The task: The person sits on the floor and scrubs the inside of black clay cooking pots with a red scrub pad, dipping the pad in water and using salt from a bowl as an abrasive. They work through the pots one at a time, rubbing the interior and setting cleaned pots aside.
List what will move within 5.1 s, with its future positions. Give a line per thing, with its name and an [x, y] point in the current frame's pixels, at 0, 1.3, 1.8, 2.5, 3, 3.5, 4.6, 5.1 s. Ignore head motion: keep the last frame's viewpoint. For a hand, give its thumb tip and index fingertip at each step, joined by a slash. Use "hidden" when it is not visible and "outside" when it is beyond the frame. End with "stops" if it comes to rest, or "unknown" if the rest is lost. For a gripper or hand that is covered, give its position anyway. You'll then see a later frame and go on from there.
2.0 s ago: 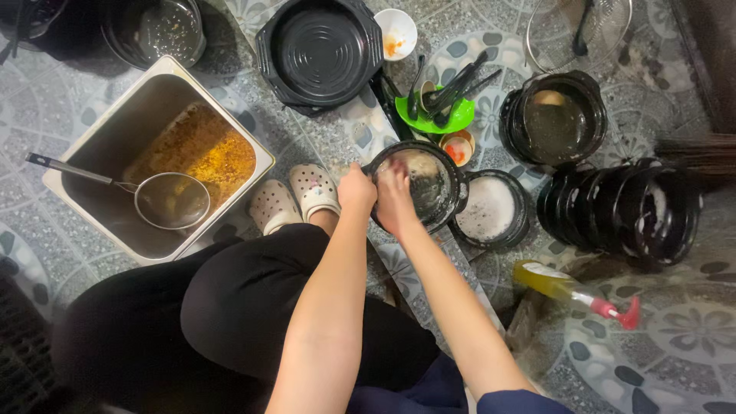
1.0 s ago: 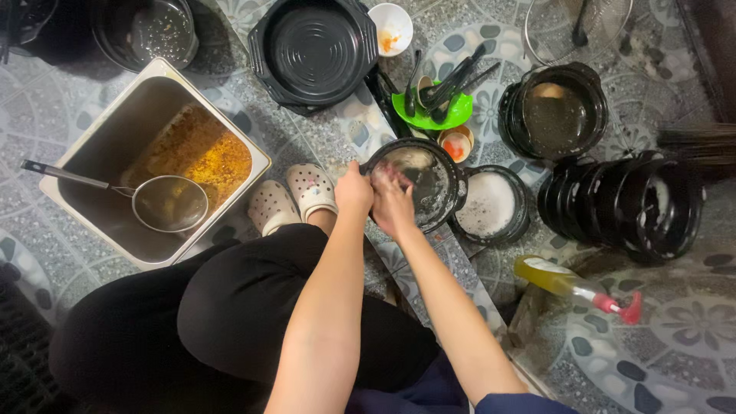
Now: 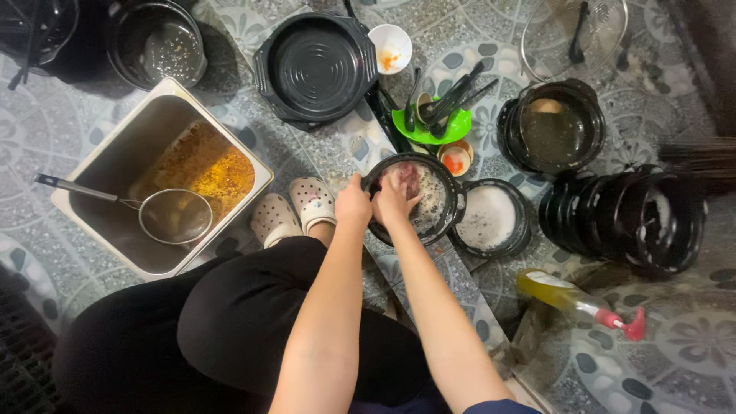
red scrub pad: [406, 178] [440, 207] [390, 188] [394, 217] [405, 179] [403, 228] hidden [450, 191]
right hand: [379, 194]/[384, 173] [446, 234]/[443, 215] [380, 209]/[373, 191] [385, 233]/[378, 222] [386, 195]/[390, 177] [400, 234]/[400, 221] [369, 201]/[369, 197] [444, 201]/[442, 199]

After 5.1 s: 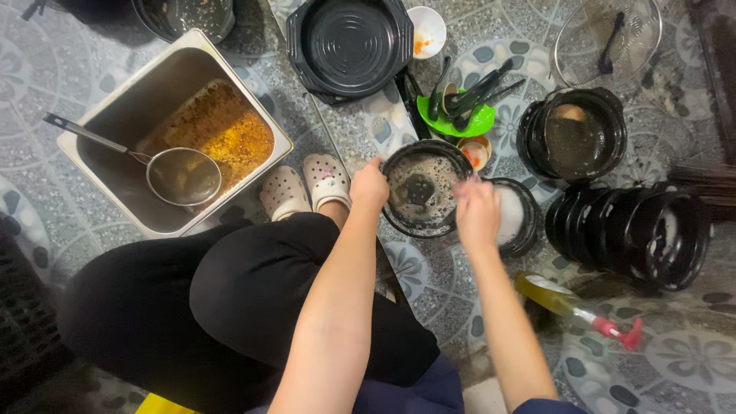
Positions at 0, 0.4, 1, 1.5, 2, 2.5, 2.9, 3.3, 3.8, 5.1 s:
black clay pot: [425, 189] [427, 188] [425, 188] [427, 189] [427, 188] [427, 189] [426, 189] [426, 189] [431, 180] [457, 173]
red scrub pad: [469, 184] [398, 209] [453, 186] [397, 206] [451, 203] [415, 156] [434, 161] [422, 225] [416, 208] hidden
left hand: [383, 178]/[379, 160] [383, 178]/[379, 161] [382, 181]/[378, 161] [382, 179]/[379, 162] [381, 180]/[379, 162] [381, 177]/[379, 162] [381, 177]/[379, 162] [383, 176]/[377, 162] [389, 142]/[381, 151] [416, 147]/[437, 144]
right hand: [462, 193]/[460, 191] [396, 217]/[396, 210] [456, 195]/[452, 192] [396, 217]/[396, 208] [456, 210]/[453, 204] [417, 158]/[414, 158] [445, 158]/[445, 158] [427, 229]/[418, 224] [406, 224]/[411, 210] [507, 190]/[493, 170]

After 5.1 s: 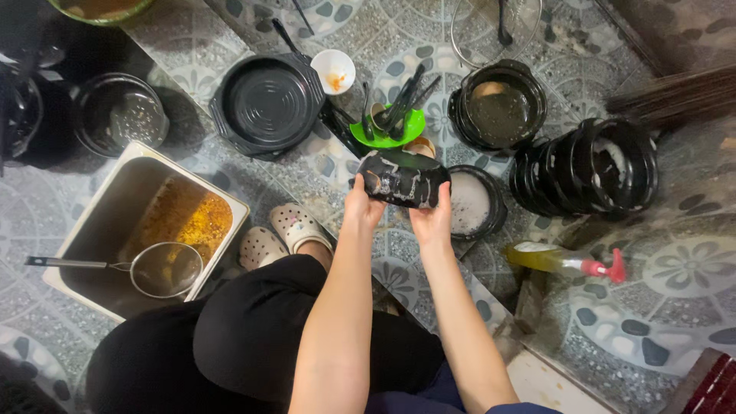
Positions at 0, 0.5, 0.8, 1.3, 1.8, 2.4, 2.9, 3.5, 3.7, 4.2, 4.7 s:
black clay pot: [401, 178] [396, 187] [392, 189] [390, 198] [386, 202] stops
red scrub pad: hidden [422, 243] [415, 217] hidden hidden [416, 207] [398, 192] [376, 173] [414, 188] [392, 236] [390, 196]
left hand: [358, 169]/[376, 160] [360, 169]/[373, 163] [363, 173]/[375, 170] [342, 179]/[370, 172] [343, 182]/[361, 194] [341, 179]/[363, 188] [344, 178]/[359, 192] [334, 181]/[353, 195] [334, 182]/[354, 196] [341, 179]/[361, 192] [340, 182]/[356, 194]
right hand: [448, 177]/[430, 165] [429, 223]/[416, 231] [411, 212]/[413, 214] [358, 171]/[358, 157] [383, 221]/[381, 195] [419, 188]/[417, 177] [363, 214]/[356, 196] [375, 157]/[365, 158] [413, 166]/[404, 163] [402, 223]/[410, 198] [389, 172]/[395, 151]

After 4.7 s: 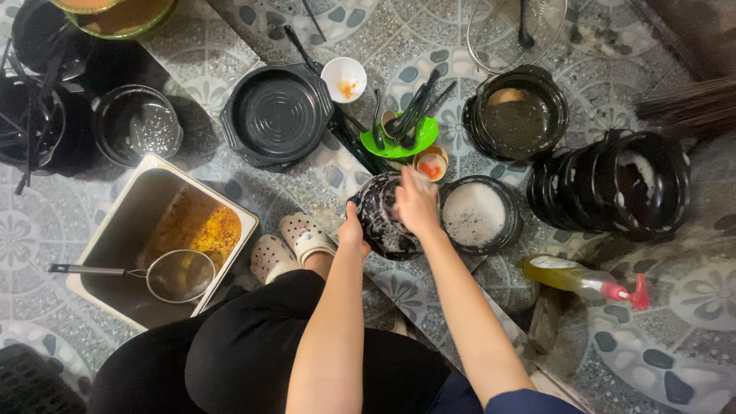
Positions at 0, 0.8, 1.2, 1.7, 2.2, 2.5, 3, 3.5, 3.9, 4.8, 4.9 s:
black clay pot: [394, 215] [400, 217] [398, 217] [395, 218] [398, 216] [400, 223] [400, 224] [399, 225] stops
red scrub pad: [399, 209] [411, 201] [417, 196] [408, 254] [397, 218] [390, 198] [419, 236] hidden hidden hidden hidden
right hand: [398, 186]/[405, 164] [361, 196]/[358, 186] [413, 172]/[405, 171] [418, 246]/[431, 221] [361, 202]/[358, 194] [389, 181]/[383, 170] [427, 227]/[439, 205] [369, 194]/[369, 188] [434, 192]/[430, 186] [368, 194]/[369, 190] [382, 180]/[383, 180]

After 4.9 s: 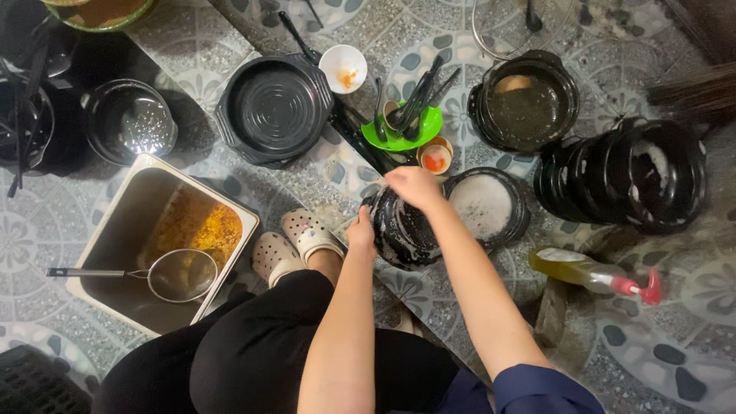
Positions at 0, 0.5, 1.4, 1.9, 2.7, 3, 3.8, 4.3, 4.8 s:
red scrub pad: hidden hidden hidden [424, 245] [420, 199] [410, 233] [419, 239] [431, 249] [441, 258]
left hand: [363, 194]/[372, 201] [364, 195]/[372, 205] [364, 193]/[373, 203] [368, 193]/[381, 200] [369, 192]/[379, 199] [382, 196]/[379, 202] [399, 215]/[363, 212] [401, 216]/[356, 218] [402, 214]/[365, 212]
right hand: [386, 175]/[387, 175] [439, 220]/[451, 204] [424, 174]/[424, 175] [426, 240]/[441, 219] [420, 196]/[433, 173] [409, 239]/[422, 214] [420, 244]/[434, 216] [424, 202]/[424, 178] [445, 244]/[448, 246]

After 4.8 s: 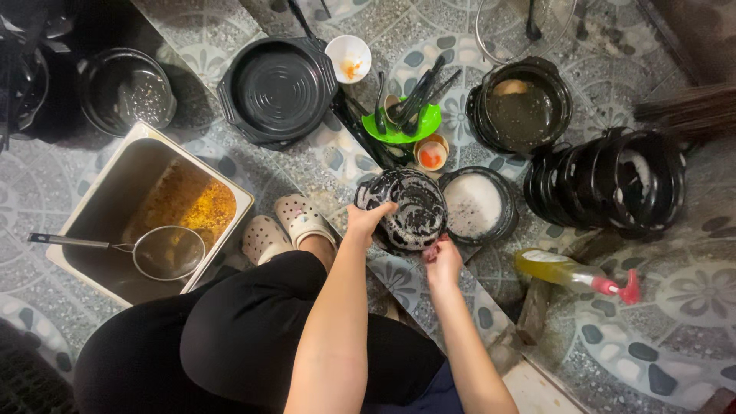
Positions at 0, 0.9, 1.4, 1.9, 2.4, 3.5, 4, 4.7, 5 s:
black clay pot: [404, 210] [451, 139] [507, 101] [504, 116] [512, 117] [555, 106] stops
red scrub pad: [431, 252] [467, 160] [487, 120] hidden hidden hidden [260, 76] stops
black clay pot with food scraps: [127, 93] [127, 93] [127, 93] [127, 93] [127, 93] [127, 93] [127, 93] [133, 88] [124, 75]
left hand: [397, 204]/[360, 201] [440, 173]/[438, 181] [443, 158]/[428, 160] [424, 146]/[415, 145] [406, 159]/[399, 161] [129, 157]/[115, 161] [127, 150]/[126, 158] [96, 119]/[111, 136] [72, 113]/[94, 134]
right hand: [436, 238]/[439, 240] [465, 163]/[469, 157] [491, 126]/[502, 115] [496, 118]/[498, 120] [493, 119]/[500, 108] [242, 90]/[245, 65] [182, 115]/[155, 106] [133, 100]/[127, 92] [136, 94]/[124, 83]

